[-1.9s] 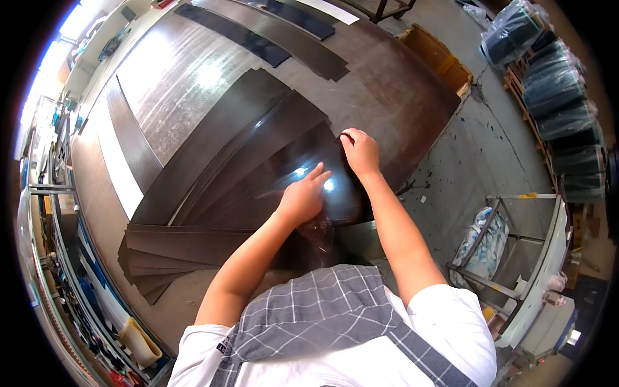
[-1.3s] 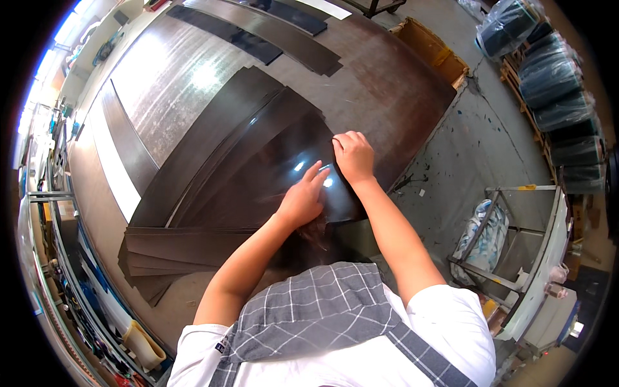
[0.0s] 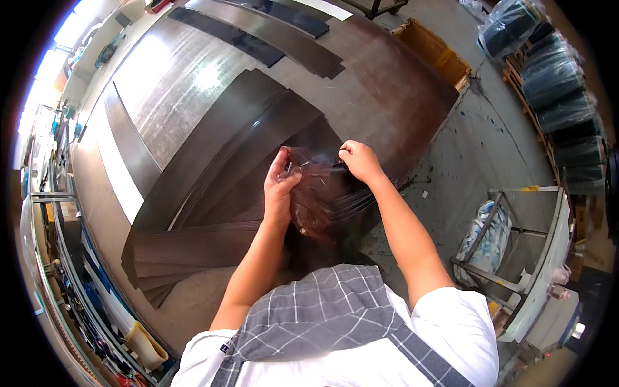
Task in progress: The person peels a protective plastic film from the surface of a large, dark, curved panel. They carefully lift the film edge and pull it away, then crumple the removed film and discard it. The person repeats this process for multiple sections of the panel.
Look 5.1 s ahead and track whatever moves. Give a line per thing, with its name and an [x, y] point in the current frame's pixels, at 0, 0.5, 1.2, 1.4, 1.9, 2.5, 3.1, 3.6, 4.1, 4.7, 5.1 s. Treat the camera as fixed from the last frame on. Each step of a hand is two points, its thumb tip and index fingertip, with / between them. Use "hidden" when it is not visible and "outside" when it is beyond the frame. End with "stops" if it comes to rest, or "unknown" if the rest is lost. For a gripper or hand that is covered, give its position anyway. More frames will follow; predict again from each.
stack of long dark glossy panels: [256, 230] [255, 232] [253, 232] [253, 233] [254, 233] [261, 225] [243, 240] [240, 233] [233, 231] [219, 242] [219, 242]
pink translucent plastic film: [309, 193] [317, 216] [320, 211] [311, 197] [312, 192] [304, 191] [147, 285] [154, 336] [124, 346] [199, 346] [252, 338]
small dark blade: [340, 155] [332, 148] [333, 144] [335, 145] [340, 147] [357, 122] stops
left hand: [299, 174]/[292, 149] [314, 178]/[322, 165] [313, 181]/[324, 157] [304, 179]/[293, 145] [293, 154]/[298, 158] [287, 156]/[281, 159] [71, 316]/[68, 316] [185, 379]/[188, 371] unknown
right hand: [340, 151]/[341, 152] [334, 149]/[334, 147] [336, 144]/[336, 142] [335, 146]/[337, 145] [337, 146]/[338, 144] [319, 207]/[327, 164] [313, 197]/[313, 153] [281, 200]/[295, 161] [291, 195]/[299, 156] [187, 335]/[188, 363] [227, 338]/[215, 334]

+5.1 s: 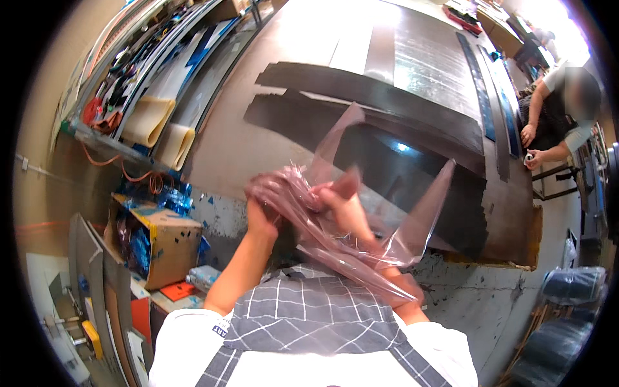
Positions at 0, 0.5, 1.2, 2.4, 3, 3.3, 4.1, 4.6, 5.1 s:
stack of long dark glossy panels: [372, 155] [372, 155] [372, 155] [372, 155] [395, 175] [397, 177] [387, 205] [404, 156] [398, 105]
pink translucent plastic film: [324, 218] [267, 274] [194, 241] hidden hidden hidden hidden hidden hidden
left hand: [255, 181]/[278, 175] [248, 237]/[268, 242] [188, 258]/[162, 234] [339, 179]/[341, 171] [381, 157]/[387, 144] [382, 157]/[388, 146] [344, 199]/[347, 193] [353, 142]/[352, 134] [360, 88]/[355, 79]
right hand: [323, 191]/[316, 177] [261, 237]/[243, 221] [190, 241]/[187, 228] [396, 241]/[405, 238] [429, 172]/[434, 162] [430, 169]/[435, 160] [423, 216]/[424, 209] [446, 171]/[446, 165] [433, 112]/[434, 101]

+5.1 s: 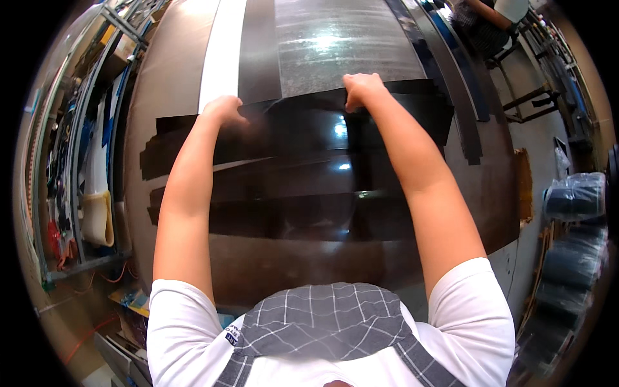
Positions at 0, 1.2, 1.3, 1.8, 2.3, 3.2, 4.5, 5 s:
stack of long dark glossy panels: [300, 124] [340, 116] stops
stack of long dark glossy panels: [305, 198] [379, 212] [379, 211] [379, 185] [389, 198] [379, 212] stops
pink translucent plastic film: hidden hidden hidden hidden hidden hidden [402, 218] [382, 234]
small dark blade: hidden [455, 202] [455, 201] [454, 201] [450, 226] [416, 220] [416, 229] [442, 216]
left hand: [244, 126]/[237, 113] [316, 221]/[334, 185] [317, 218]/[333, 179] [338, 180]/[348, 148] [363, 209]/[372, 176] [397, 239]/[409, 230] [395, 235]/[406, 229] [404, 216]/[423, 212]
right hand: [353, 111]/[352, 91] [458, 210]/[459, 207] [459, 210]/[459, 207] [456, 204]/[457, 204] [453, 221]/[449, 223] [424, 220]/[423, 223] [424, 229]/[424, 226] [442, 218]/[440, 216]

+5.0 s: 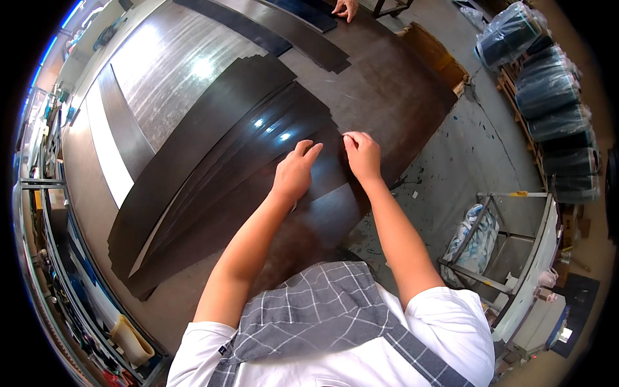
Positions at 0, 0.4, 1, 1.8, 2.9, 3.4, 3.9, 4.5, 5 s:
stack of long dark glossy panels: [237, 186] [240, 189] [239, 194] stops
pink translucent plastic film: [298, 193] [298, 211] [304, 212] [296, 208] [300, 221] [309, 193] [296, 187] [300, 213] [299, 219]
small dark blade: [343, 136] [341, 133] [327, 159] [338, 151] [332, 161] [343, 142] [344, 144] [334, 140] [338, 142]
left hand: [306, 164]/[320, 147] [314, 181]/[325, 160] [318, 186]/[327, 167] [307, 169]/[309, 161] [312, 184]/[327, 163] [313, 163]/[306, 136] [287, 140]/[286, 141] [309, 172]/[320, 161] [310, 177]/[323, 167]
right hand: [345, 139]/[344, 138] [343, 134]/[345, 135] [332, 160]/[334, 160] [341, 145]/[340, 148] [339, 156]/[341, 157] [345, 136]/[342, 141] [347, 136]/[344, 141] [335, 144]/[336, 145] [338, 146]/[341, 152]

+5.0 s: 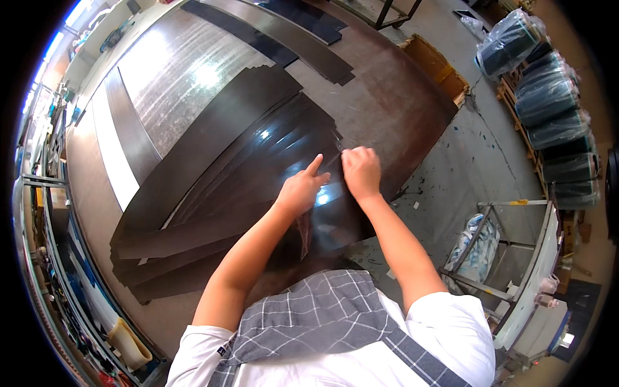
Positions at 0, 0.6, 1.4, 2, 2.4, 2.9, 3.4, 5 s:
pink translucent plastic film: [304, 227] [303, 201] [304, 229] [298, 229] [300, 230] [294, 180] [299, 216] [312, 227]
small dark blade: [342, 153] [345, 159] [339, 151] [334, 148] [325, 158] [337, 143] [321, 140] [346, 150]
left hand: [315, 187]/[327, 177] [307, 171]/[305, 164] [313, 188]/[328, 166] [307, 175]/[317, 164] [307, 183]/[322, 169] [290, 161]/[285, 135] [303, 170]/[313, 157] [314, 193]/[327, 175]
right hand: [342, 157]/[345, 163] [346, 158]/[345, 163] [341, 149]/[340, 153] [335, 150]/[338, 155] [332, 157]/[334, 162] [337, 138]/[337, 142] [326, 141]/[331, 145] [344, 152]/[346, 153]

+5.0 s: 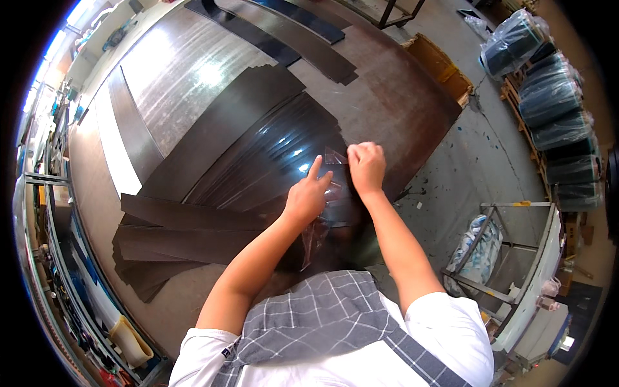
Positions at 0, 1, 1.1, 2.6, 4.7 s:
stack of long dark glossy panels: [247, 208] [245, 205] [246, 204] [211, 223] [227, 325]
pink translucent plastic film: [314, 227] [297, 181] [297, 180] [90, 326] [261, 367]
small dark blade: [348, 150] [374, 132] stops
left hand: [316, 193]/[329, 175] [286, 153]/[279, 150] [288, 155]/[282, 152] unknown
right hand: [347, 152]/[348, 153] [316, 202]/[324, 155] [313, 197]/[320, 149] [249, 204]/[265, 165] [269, 382]/[256, 373]

